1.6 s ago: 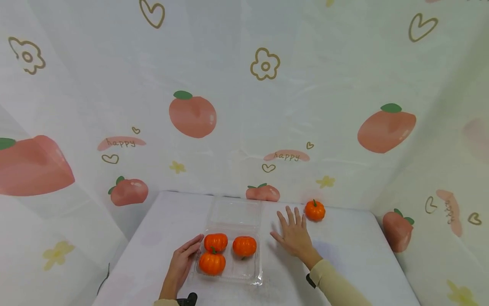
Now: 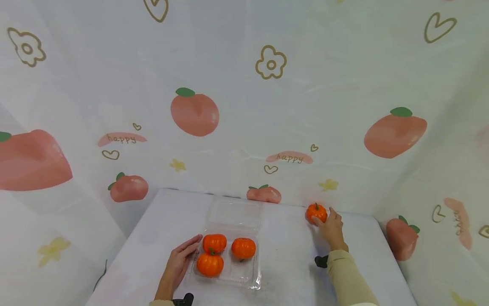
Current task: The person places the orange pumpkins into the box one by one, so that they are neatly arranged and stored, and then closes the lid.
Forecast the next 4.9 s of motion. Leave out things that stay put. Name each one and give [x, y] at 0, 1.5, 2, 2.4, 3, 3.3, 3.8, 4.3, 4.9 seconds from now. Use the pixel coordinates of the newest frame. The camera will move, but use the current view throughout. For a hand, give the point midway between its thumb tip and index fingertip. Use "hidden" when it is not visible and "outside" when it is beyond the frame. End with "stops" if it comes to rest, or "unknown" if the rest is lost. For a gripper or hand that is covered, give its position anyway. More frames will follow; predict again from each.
small orange pumpkin: [316, 213] [313, 215] [308, 213] [306, 213] [299, 216] [297, 220] [287, 223] [276, 229] [263, 241]
right hand: [322, 215] [318, 214] [311, 211] [308, 211] [297, 214] [295, 217] [287, 220] [275, 226] [261, 238]

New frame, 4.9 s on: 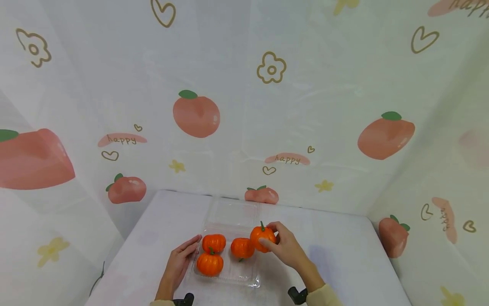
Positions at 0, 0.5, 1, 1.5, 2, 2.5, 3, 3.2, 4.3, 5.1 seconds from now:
small orange pumpkin: [263, 239] [252, 251] [245, 264] [241, 271] [235, 269] stops
right hand: [260, 236] [249, 248] [243, 262] [239, 268] [237, 268] [238, 269] [248, 257] [253, 248] [261, 223] [260, 224]

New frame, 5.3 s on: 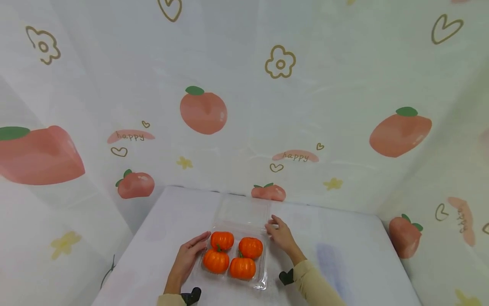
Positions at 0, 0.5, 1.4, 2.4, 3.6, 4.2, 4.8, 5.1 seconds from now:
right hand: [267, 222] [269, 219] [271, 211] [270, 216] [268, 236] [266, 251] [265, 256] [266, 256]

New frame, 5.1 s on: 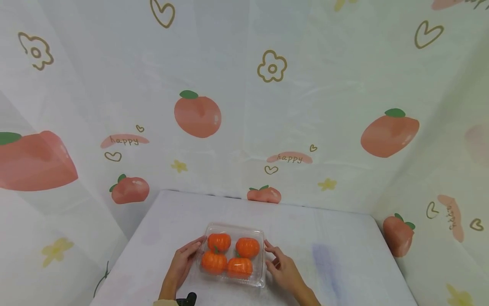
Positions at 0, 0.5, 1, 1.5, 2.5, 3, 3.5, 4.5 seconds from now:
small orange pumpkin: [240, 268] [240, 268] [240, 268] [244, 263] [250, 240] stops
clear plastic clamshell box: [231, 255] [232, 253] [232, 253] [234, 251] [241, 229] [244, 227] stops
left hand: [199, 240] [199, 239] [199, 240] [202, 238] [210, 248] [212, 243] stops
right hand: [262, 258] [263, 254] [262, 279] [260, 282] [264, 252] stops

